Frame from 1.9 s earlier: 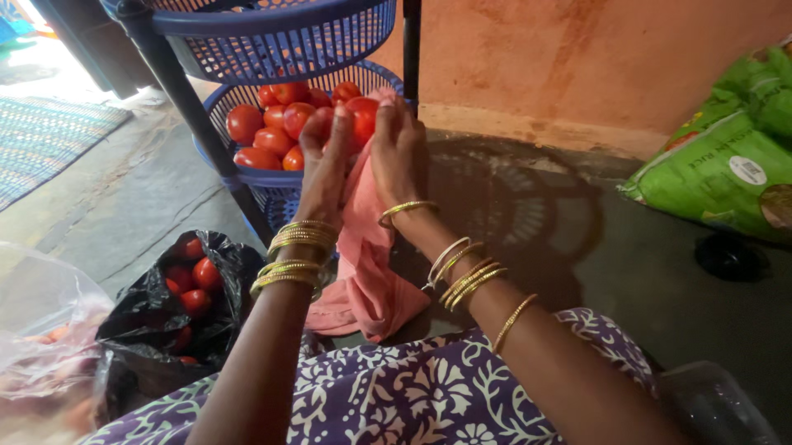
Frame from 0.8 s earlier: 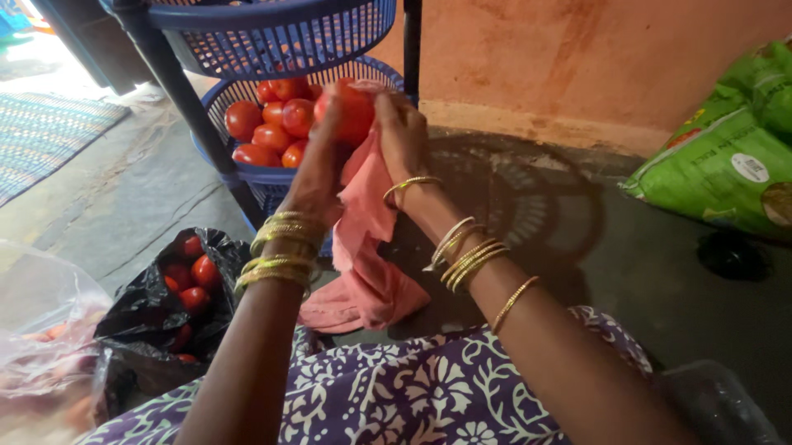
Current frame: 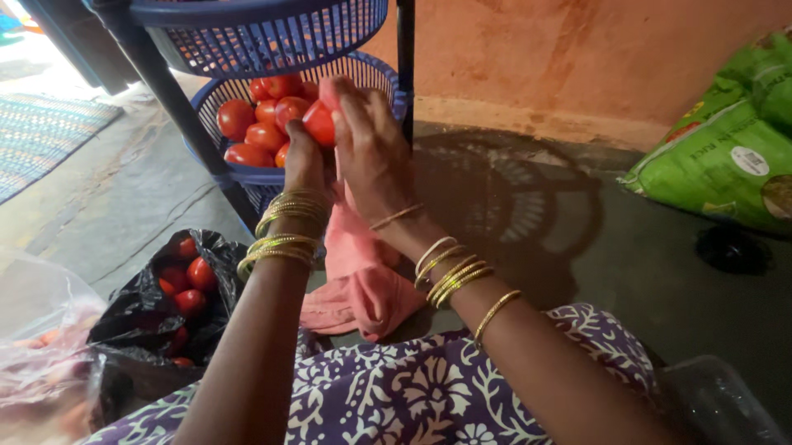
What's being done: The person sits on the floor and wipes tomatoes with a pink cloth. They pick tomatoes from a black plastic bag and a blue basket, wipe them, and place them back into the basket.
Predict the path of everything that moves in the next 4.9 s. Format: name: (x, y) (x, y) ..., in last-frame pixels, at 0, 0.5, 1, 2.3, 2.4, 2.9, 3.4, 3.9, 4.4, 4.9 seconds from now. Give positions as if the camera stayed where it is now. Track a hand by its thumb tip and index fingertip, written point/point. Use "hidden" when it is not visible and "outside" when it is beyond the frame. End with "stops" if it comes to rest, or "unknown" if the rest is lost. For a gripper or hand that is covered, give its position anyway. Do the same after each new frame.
pink cloth: (359, 253) (371, 252) (372, 263) (360, 269) (362, 261) (361, 252) (359, 268) (360, 245) (362, 237) (368, 245)
left hand: (294, 108)/(338, 108) (291, 105)/(334, 120) (283, 108)/(320, 116) (286, 109)/(311, 109) (287, 118)/(314, 124) (285, 113)/(315, 110) (297, 120)/(328, 103) (280, 119)/(326, 124) (283, 116)/(326, 119) (292, 115)/(333, 114)
right hand: (341, 118)/(334, 86) (342, 128)/(327, 94) (339, 136)/(318, 105) (312, 138)/(297, 112) (313, 101)/(299, 91) (319, 99)/(308, 87) (285, 131)/(276, 105) (328, 100)/(320, 83) (332, 95)/(325, 84) (347, 121)/(328, 94)

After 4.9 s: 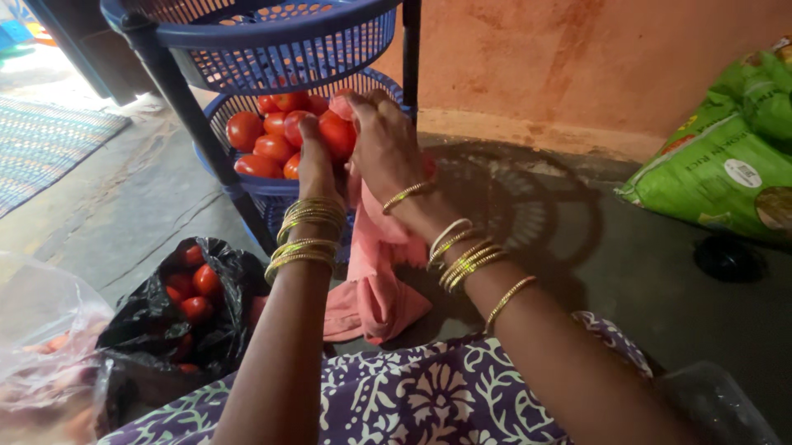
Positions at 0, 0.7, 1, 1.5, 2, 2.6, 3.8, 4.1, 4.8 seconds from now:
pink cloth: (376, 247) (385, 252) (389, 244) (378, 243) (373, 248) (375, 246) (376, 229) (381, 225) (379, 255)
large oblong red tomato: (335, 133) (339, 133) (344, 136) (343, 138) (332, 136) (333, 135) (345, 124) (347, 149) hidden
left hand: (303, 120)/(342, 119) (299, 115)/(321, 124) (306, 116)/(326, 124) (313, 117)/(333, 118) (302, 116)/(333, 117) (304, 114)/(332, 120) (306, 109)/(346, 120) (305, 114)/(328, 115) (315, 127)/(339, 131)
right hand: (358, 126)/(339, 100) (358, 141)/(345, 117) (365, 146)/(354, 117) (362, 116)/(339, 93) (351, 121)/(327, 96) (359, 120)/(339, 91) (406, 118)/(402, 106) (411, 108)/(409, 87) (345, 120)/(338, 120)

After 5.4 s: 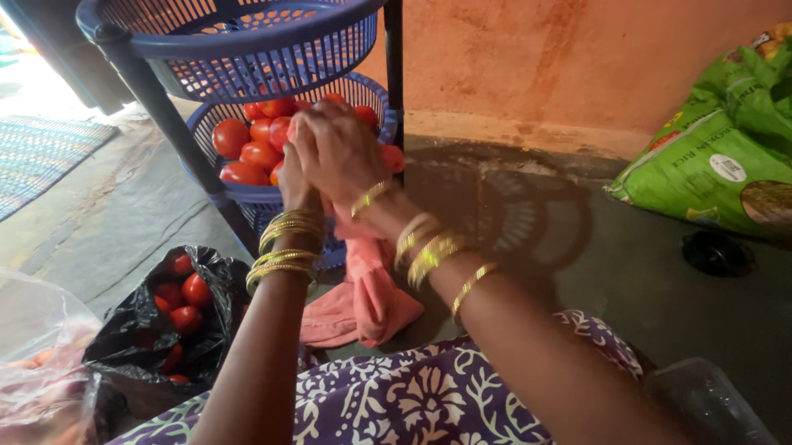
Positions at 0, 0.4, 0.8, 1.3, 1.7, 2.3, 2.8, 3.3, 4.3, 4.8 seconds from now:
pink cloth: (366, 260) (352, 267) (355, 261) (357, 247) (365, 243) (357, 250) (351, 253) (348, 237) (351, 244) (351, 234)
large oblong red tomato: hidden hidden (323, 150) (331, 152) (321, 157) (323, 154) (325, 151) (309, 148) (321, 127) (331, 112)
left hand: (323, 145)/(307, 150) (291, 142)/(315, 154) (292, 137)/(316, 147) (295, 143)/(320, 143) (298, 140)/(323, 156) (296, 136)/(332, 135) (289, 131)/(322, 150) (275, 134)/(294, 157) (312, 149)/(321, 156) (297, 100)/(317, 113)
right hand: (299, 130)/(298, 121) (317, 146)/(310, 124) (327, 117)/(323, 115) (340, 111)/(328, 120) (309, 111)/(316, 111) (319, 119)/(317, 118) (331, 134)/(329, 105) (329, 108)/(323, 110) (304, 118)/(299, 115) (324, 115)/(344, 80)

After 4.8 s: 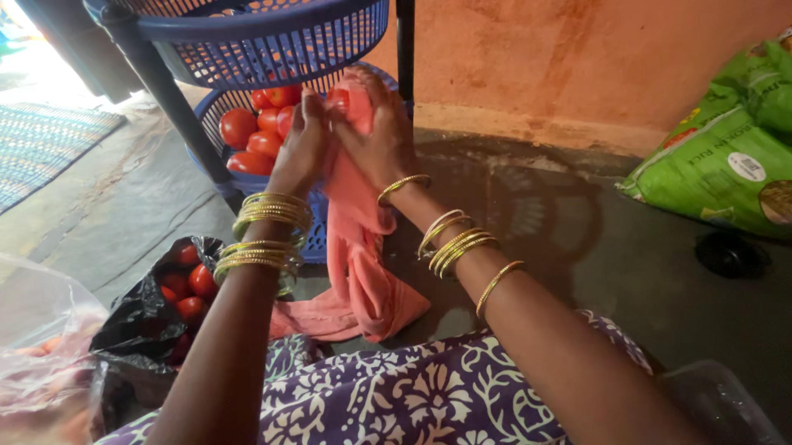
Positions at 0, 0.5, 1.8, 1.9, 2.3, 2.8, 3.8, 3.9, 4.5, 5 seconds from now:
pink cloth: (355, 229) (348, 234) (375, 235) (376, 234) (379, 248) (367, 280) (333, 316) (326, 318) (314, 320) (287, 318)
large oblong red tomato: (337, 106) (309, 121) (359, 119) (370, 112) (370, 104) stops
red tomato: hidden hidden hidden hidden hidden hidden (137, 309) (137, 309) (144, 303) (126, 288)
left hand: (303, 94)/(323, 108) (286, 112)/(349, 114) (290, 117)/(340, 126) (290, 118)/(338, 129) (302, 130)/(334, 125) (157, 201)/(194, 206) (107, 333)/(108, 334) (111, 331)/(108, 333) (160, 326)/(125, 286) (134, 300)/(102, 284)
right hand: (330, 109)/(351, 74) (327, 105)/(312, 96) (372, 119)/(375, 130) (380, 117)/(383, 126) (366, 150)/(379, 127) (349, 175)/(341, 141) (209, 324)/(217, 314) (162, 324)/(180, 313) (157, 335)/(142, 283) (126, 315)/(121, 272)

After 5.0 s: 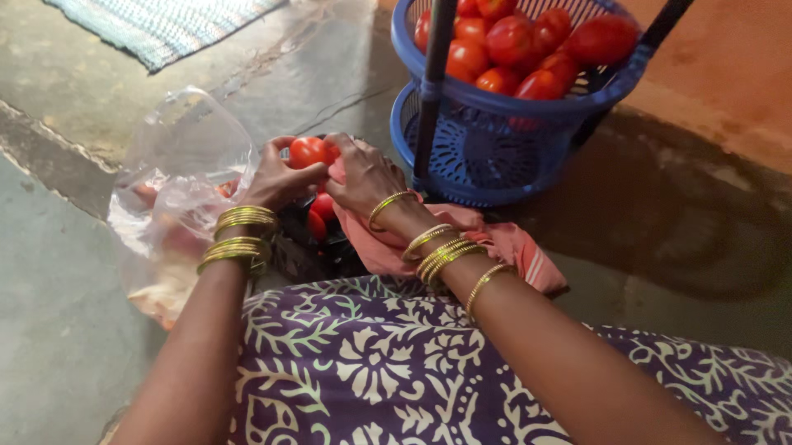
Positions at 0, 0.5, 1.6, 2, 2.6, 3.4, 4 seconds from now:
pink cloth: (458, 235) (485, 189) (594, 208) (588, 219) (579, 215) (588, 192) (603, 196)
red tomato: (311, 155) (373, 37) hidden hidden hidden hidden hidden
left hand: (322, 168)/(290, 143) (372, 53)/(383, 49) (547, 19)/(576, 27) (530, 37)/(556, 52) (524, 47)/(549, 59) (530, 36)/(551, 48) (548, 86)/(524, 77)
right hand: (325, 179)/(328, 137) (490, 30)/outside (630, 61)/(652, 4) (619, 64)/(609, 32) (605, 69)/(595, 40) (623, 46)/(613, 10) (614, 73)/(617, 38)

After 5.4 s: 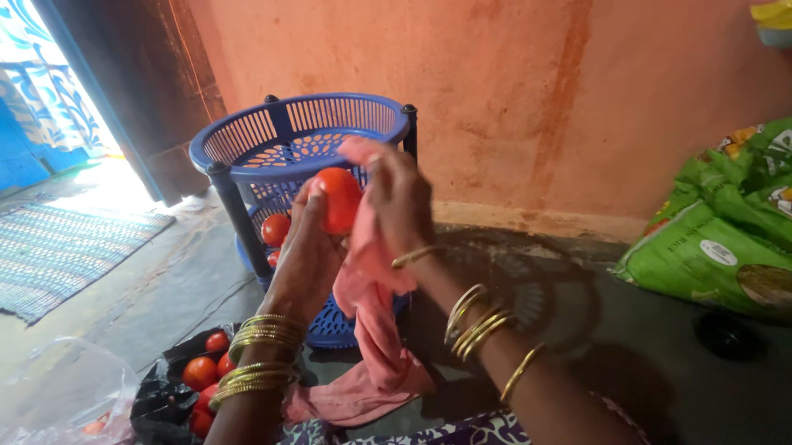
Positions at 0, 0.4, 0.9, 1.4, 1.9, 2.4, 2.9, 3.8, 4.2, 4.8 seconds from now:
pink cloth: (371, 303) (376, 244) (371, 253) (375, 247) (379, 252) (377, 237) stops
red tomato: (335, 199) (325, 128) (298, 112) (298, 108) (297, 105) (299, 114) (301, 118) (298, 118) (298, 106) (288, 102)
left hand: (315, 197)/(337, 185) (289, 102)/(331, 103) (280, 81)/(316, 87) (288, 99)/(299, 91) (298, 93)/(311, 93) (293, 105)/(308, 102) (293, 107)/(308, 101) (281, 100)/(304, 92) (282, 83)/(301, 83) (274, 97)/(301, 95)
right hand: (375, 153)/(358, 139) (406, 67)/(414, 40) (328, 96)/(333, 88) (294, 97)/(291, 85) (307, 92)/(301, 88) (306, 108)/(301, 92) (301, 97)/(287, 91) (310, 101)/(298, 93) (308, 94)/(298, 81) (303, 104)/(292, 85)

